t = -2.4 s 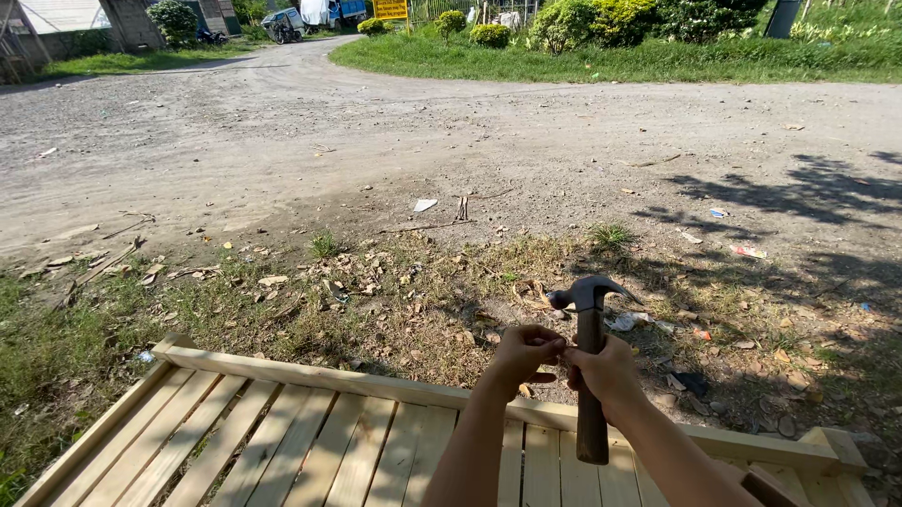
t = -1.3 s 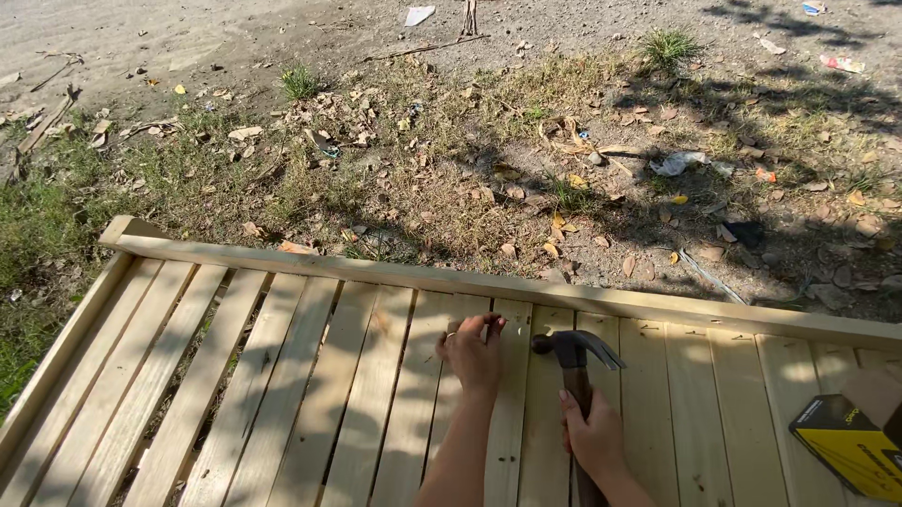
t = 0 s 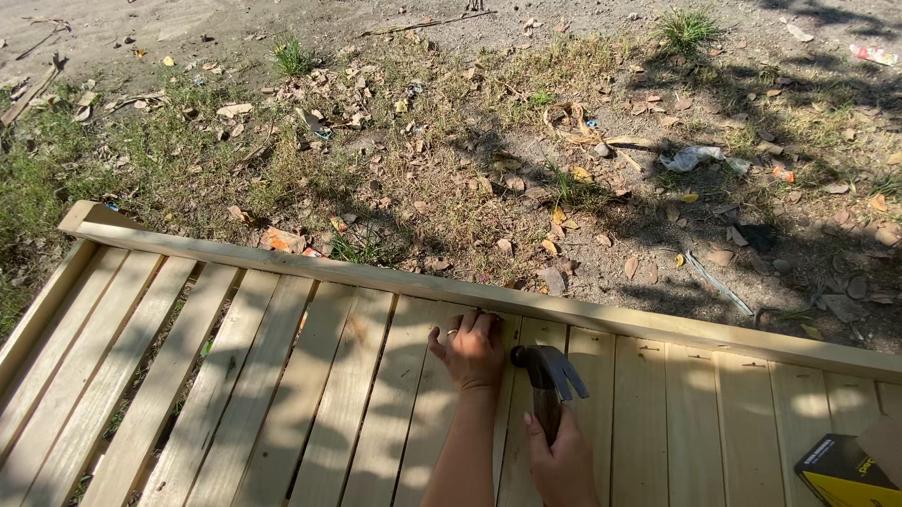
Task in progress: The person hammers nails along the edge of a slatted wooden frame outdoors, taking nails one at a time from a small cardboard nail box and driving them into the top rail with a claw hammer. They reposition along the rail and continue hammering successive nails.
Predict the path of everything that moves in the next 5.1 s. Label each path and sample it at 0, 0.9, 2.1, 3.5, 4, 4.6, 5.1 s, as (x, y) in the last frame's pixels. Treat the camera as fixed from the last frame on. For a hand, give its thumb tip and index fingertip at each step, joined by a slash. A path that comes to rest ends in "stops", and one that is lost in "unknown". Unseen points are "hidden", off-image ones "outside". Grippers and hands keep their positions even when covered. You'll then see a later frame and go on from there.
claw hammer: (547, 401) (547, 363) (557, 362) (789, 407) (771, 395) (659, 382) (504, 387)
yellow and black cardboard nail box: (860, 472) (860, 472) (860, 472) (701, 413) (689, 401) stops
small metal nail: hidden hidden hidden hidden hidden (487, 298) (407, 326)
left hand: (492, 319)/(493, 315) (500, 322)/(497, 316) (494, 335)/(491, 336) (678, 385)/(684, 374) (686, 357)/(684, 353) (504, 296)/(502, 289) (413, 319)/(413, 312)
right hand: (530, 411)/(539, 416) (530, 366)/(549, 377) (539, 356)/(549, 373) (758, 394)/(759, 407) (740, 387)/(742, 413) (633, 374)/(634, 389) (488, 379)/(494, 397)

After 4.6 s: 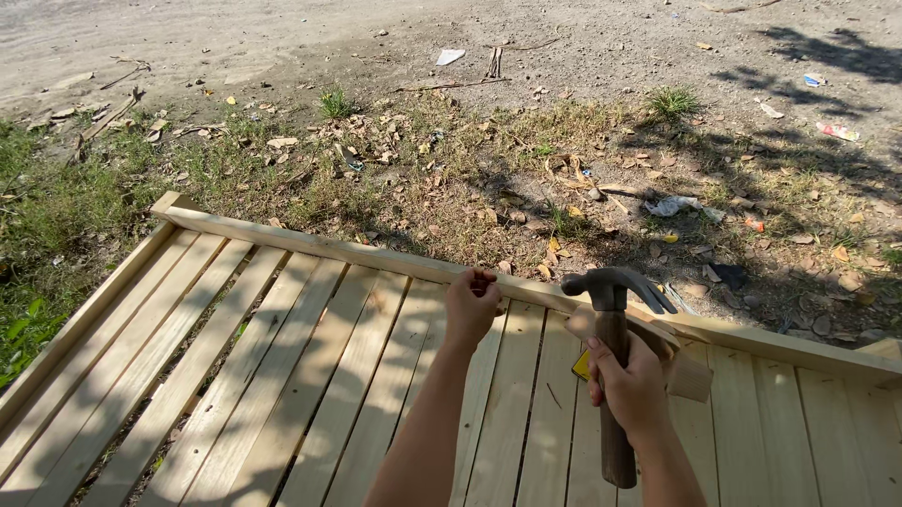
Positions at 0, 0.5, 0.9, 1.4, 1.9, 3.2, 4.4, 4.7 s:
claw hammer: (612, 345) (493, 366) (502, 377) (499, 378) (528, 374) (508, 357) (508, 337) (572, 335)
small metal nail: (483, 283) (416, 311) (456, 304) (454, 306) (456, 307) (462, 311) hidden hidden
left hand: (497, 282)/(496, 278) (422, 305)/(422, 299) (458, 301)/(456, 298) (452, 307)/(454, 305) (456, 307)/(456, 304) (464, 309)/(459, 311) (455, 328)/(455, 320) (454, 316)/(459, 318)
right hand: (591, 337)/(594, 352) (480, 357)/(484, 375) (497, 371)/(492, 387) (494, 372)/(488, 388) (519, 371)/(516, 387) (495, 352)/(507, 360) (491, 325)/(504, 337) (561, 326)/(562, 352)

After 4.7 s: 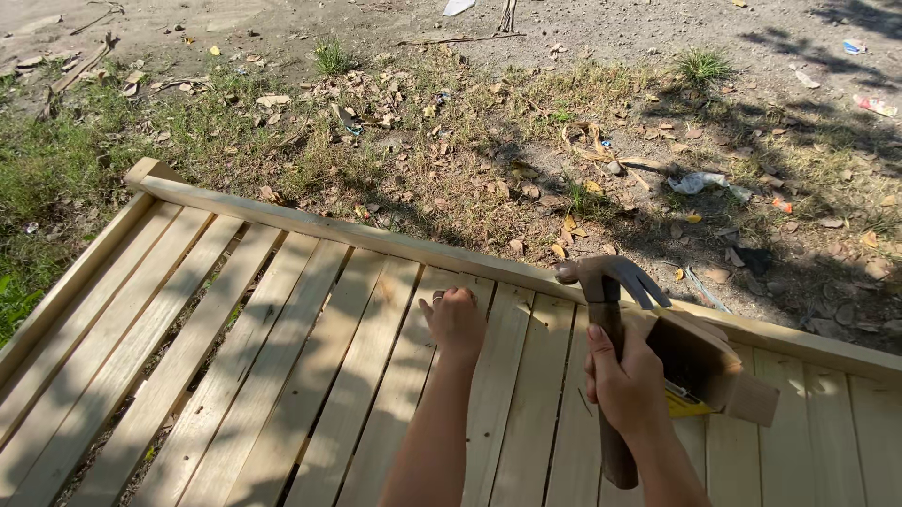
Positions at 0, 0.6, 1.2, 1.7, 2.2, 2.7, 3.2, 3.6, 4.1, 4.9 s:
claw hammer: (607, 338) (766, 387) (732, 373) (728, 349) (643, 323) (499, 354) (503, 354) (506, 360) (507, 358) (498, 341)
small metal nail: hidden hidden hidden (677, 332) (597, 327) (418, 314) (438, 282) (436, 284) (441, 285) (446, 287)
left hand: (467, 304)/(472, 306) (666, 342)/(666, 340) (665, 347)/(661, 342) (673, 337)/(674, 332) (598, 339)/(602, 323) (426, 311)/(422, 312) (439, 280)/(437, 277) (437, 280)/(436, 278) (441, 284)/(441, 284) (444, 283)/(445, 283)
right hand: (595, 328)/(593, 355) (755, 364)/(743, 385) (723, 357)/(705, 376) (687, 341)/(707, 350) (606, 324)/(618, 328) (484, 347)/(492, 365) (491, 351)/(495, 363) (496, 354)/(497, 365) (495, 352)/(495, 366) (480, 333)/(495, 345)

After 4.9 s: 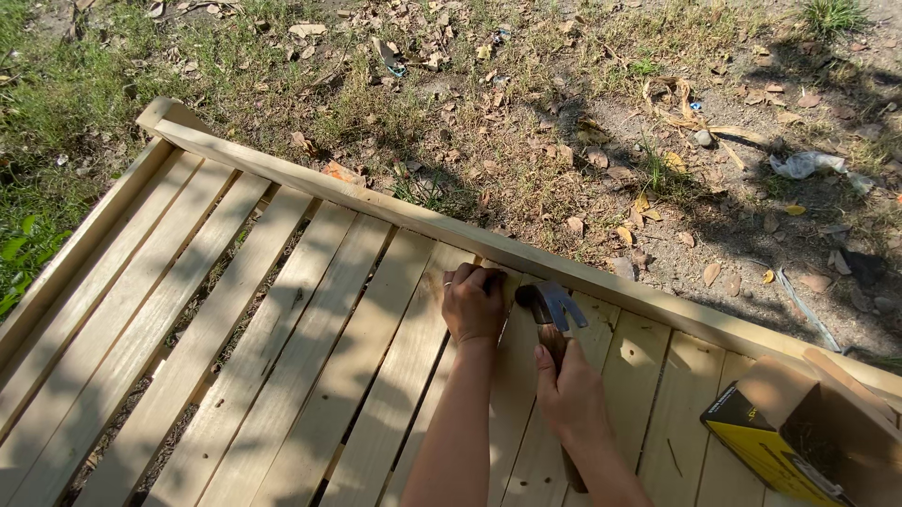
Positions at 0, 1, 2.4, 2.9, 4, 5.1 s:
claw hammer: (557, 352) (558, 319) outside outside (564, 349) (540, 358)
small metal nail: hidden hidden hidden (827, 369) (471, 304) (448, 256)
left hand: (497, 274)/(498, 274) (490, 297)/(486, 300) (777, 380)/(769, 368) (837, 387)/(818, 358) (473, 304)/(473, 297) (450, 254)/(445, 255)
right hand: (537, 342)/(552, 355) (536, 318)/(545, 322) (896, 439)/(886, 465) (849, 423)/(865, 435) (538, 336)/(550, 355) (527, 348)/(528, 363)

